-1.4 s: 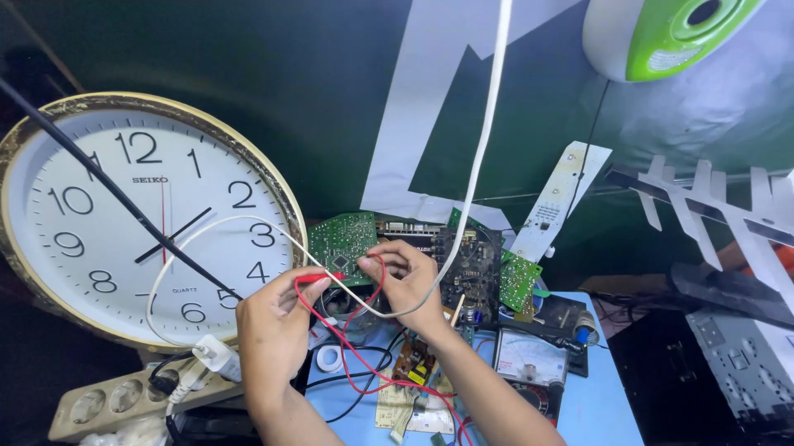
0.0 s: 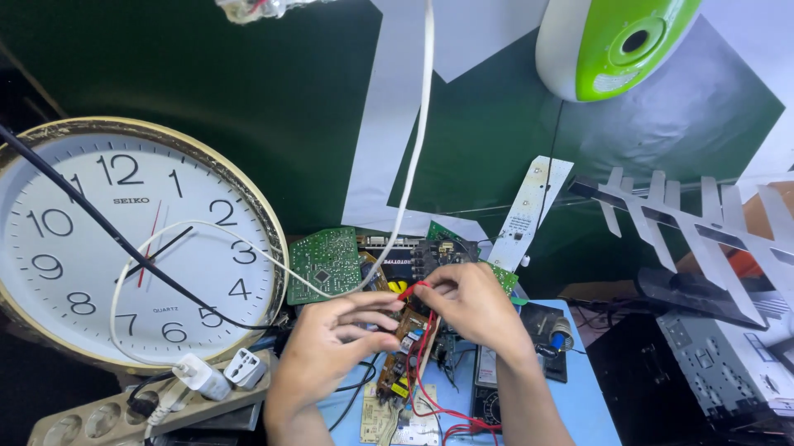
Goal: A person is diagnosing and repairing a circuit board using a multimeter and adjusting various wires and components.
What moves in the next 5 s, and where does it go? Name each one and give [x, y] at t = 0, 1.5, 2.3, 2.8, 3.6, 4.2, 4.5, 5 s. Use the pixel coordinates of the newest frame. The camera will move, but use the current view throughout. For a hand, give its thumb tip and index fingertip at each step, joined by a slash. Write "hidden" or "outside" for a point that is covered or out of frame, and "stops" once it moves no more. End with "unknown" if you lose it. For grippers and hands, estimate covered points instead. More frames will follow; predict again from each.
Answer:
red multimeter probe lead: [419, 349] [383, 373] stops
white lamp power cord: [325, 294] [290, 174] [230, 126] [206, 127] [199, 143] [189, 140] [194, 135] [191, 142]
left hand: [398, 333]/[398, 294] [322, 264]/[314, 252] [291, 233]/[276, 213] [269, 210]/[244, 194] [257, 204]/[225, 192] stops
right hand: [414, 289]/[419, 303] [283, 179]/[273, 171] [227, 124]/[219, 119] [200, 132]/[211, 134] [194, 139]/[215, 161] [178, 132]/[197, 168] [187, 130]/[203, 167] [175, 138]/[188, 161]

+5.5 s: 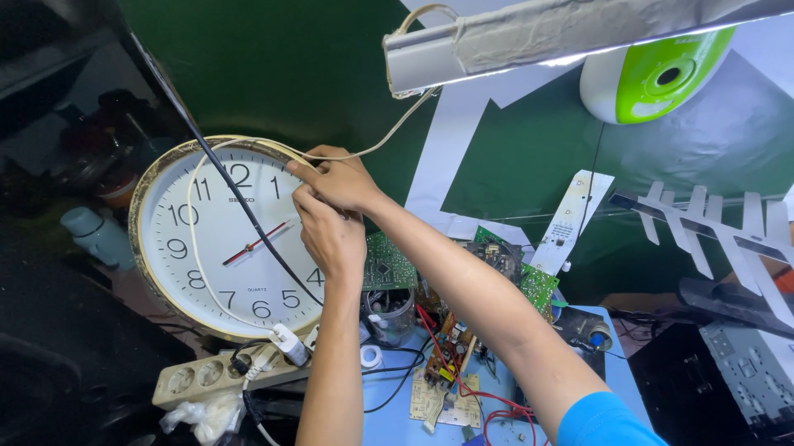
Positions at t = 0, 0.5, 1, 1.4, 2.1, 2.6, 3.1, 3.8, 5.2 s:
white lamp power cord: [304, 156] [324, 177] [331, 157] [308, 143] [302, 146] [270, 143] [275, 137] [248, 138] [247, 140]
left hand: [340, 210]/[316, 188] [343, 206]/[314, 185] [344, 210]/[312, 185] [343, 203]/[305, 174] [331, 190]/[297, 141] [328, 190]/[309, 173] [335, 201]/[279, 163] [317, 191]/[302, 177] [305, 187]/[271, 171]
right hand: [292, 166]/[306, 175] [302, 174]/[346, 201] [331, 156]/[341, 174] [305, 146]/[319, 163] [336, 184]/[344, 202] [268, 147]/[266, 133] [286, 141]/[283, 138] [243, 141]/[271, 157] [258, 137]/[272, 140]

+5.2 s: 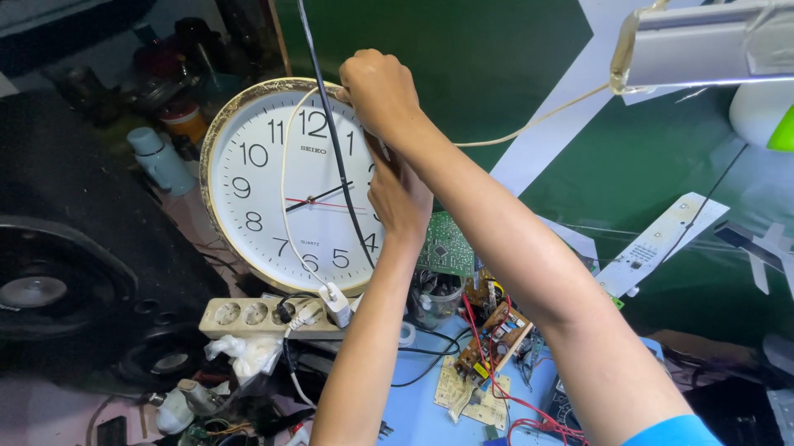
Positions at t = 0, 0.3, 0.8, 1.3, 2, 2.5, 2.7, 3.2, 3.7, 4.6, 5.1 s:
white lamp power cord: [341, 89] [338, 74] [312, 78] [301, 78] [295, 84] [293, 86] [306, 88] [387, 100] stops
taped tube lamp: [738, 45] [738, 45] [738, 45] [738, 45] [738, 45] [738, 45] [738, 45] [738, 45] [738, 45] [738, 45] outside
left hand: [399, 150]/[364, 126] [402, 158]/[370, 135] [406, 177]/[393, 142] [410, 174]/[397, 145] [412, 171]/[401, 151] [411, 164]/[402, 148] [412, 160]/[404, 146] [424, 152]/[419, 141] [469, 164]/[476, 150] [646, 273]/[641, 262] [745, 222]/[738, 131]
right hand: [351, 87]/[367, 93] [353, 79]/[353, 90] [326, 85]/[328, 93] [334, 102]/[318, 100] [304, 110]/[303, 101] [305, 98]/[303, 84] [322, 90]/[314, 78] [378, 90]/[346, 62] [549, 206]/[530, 205] [606, 278]/[602, 274] [603, 283]/[596, 280]

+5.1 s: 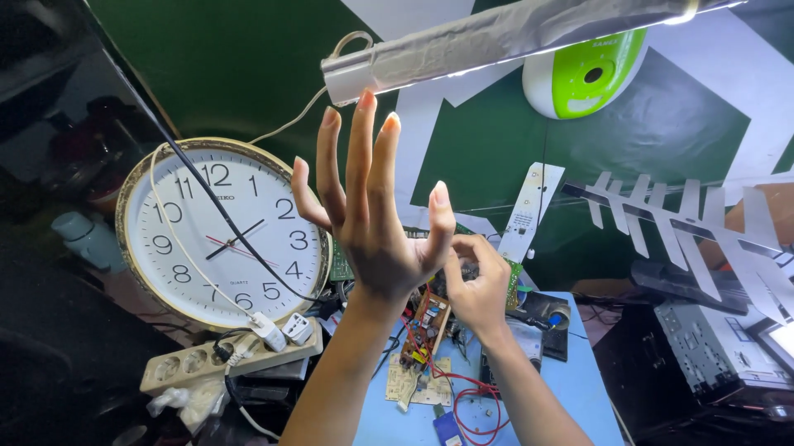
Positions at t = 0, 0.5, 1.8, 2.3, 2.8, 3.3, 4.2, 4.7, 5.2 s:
white lamp power cord: [251, 142] [251, 142] [251, 142] [313, 177] [341, 180] [339, 170] [332, 168] [331, 165] [329, 160]
taped tube lamp: [521, 31] [530, 18] [518, 32] [518, 32] outside outside [650, 5] [609, 1] [481, 34]
left hand: [436, 182]/[395, 127] [456, 150]/[398, 87] [405, 223]/[395, 186] [423, 202]/[409, 148] [502, 128]/[455, 35] [503, 105]/[463, 4] [519, 88]/outside [487, 116]/[463, 18] [472, 166]/[469, 122]
right hand: [447, 250]/[444, 250] [450, 248]/[446, 248] [385, 256]/[360, 247] [355, 195]/[343, 176] [460, 136]/[434, 53] [343, 168]/[338, 175] [334, 165]/[330, 173] [331, 164]/[328, 168] [318, 158]/[313, 158]

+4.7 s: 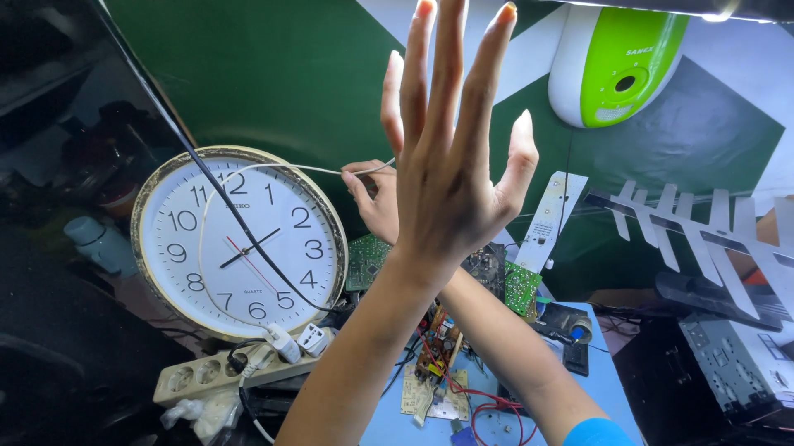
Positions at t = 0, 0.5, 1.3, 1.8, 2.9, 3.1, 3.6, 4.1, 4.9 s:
white lamp power cord: [345, 172] [340, 168] [306, 162] [305, 171] [302, 172] [301, 172] [302, 172] [301, 171] [288, 166]
taped tube lamp: [670, 6] [543, 47] stops
left hand: [519, 127]/[503, 25] [506, 180]/[507, 135] [305, 184]/[304, 170] [266, 155]/[260, 140] [282, 156]/[252, 157] [284, 156]/[250, 155] [284, 152]/[252, 158] [280, 150]/[247, 153] [259, 148]/[221, 139]
right hand: [347, 172]/[343, 176] [333, 167]/[328, 167] [308, 173]/[309, 184] [296, 189]/[290, 172] [299, 197]/[288, 186] [297, 200]/[284, 182] [295, 202]/[285, 183] [293, 203]/[285, 183] [282, 199]/[274, 175]

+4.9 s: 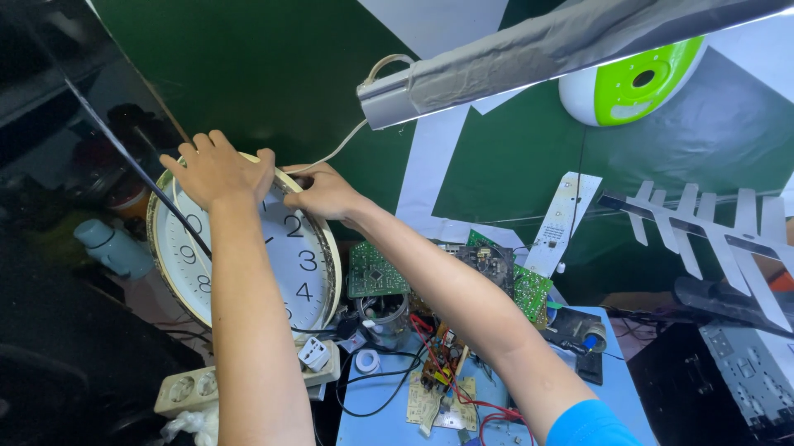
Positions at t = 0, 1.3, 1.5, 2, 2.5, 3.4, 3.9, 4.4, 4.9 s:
left hand: [257, 154]/[219, 145] [263, 174]/[253, 152] [311, 228]/[301, 219] [393, 261]/[402, 257] [395, 275]/[400, 266] [448, 306]/[452, 289] [434, 325]/[436, 300] [449, 314]/[449, 300] [443, 300]/[445, 294]
right hand: [281, 207]/[273, 182] [310, 217]/[320, 179] [351, 223]/[362, 188] [472, 299]/[467, 292] [470, 299]/[468, 292] [470, 293]/[470, 283] [459, 310]/[459, 282] [479, 292]/[483, 271] [455, 321]/[450, 301]

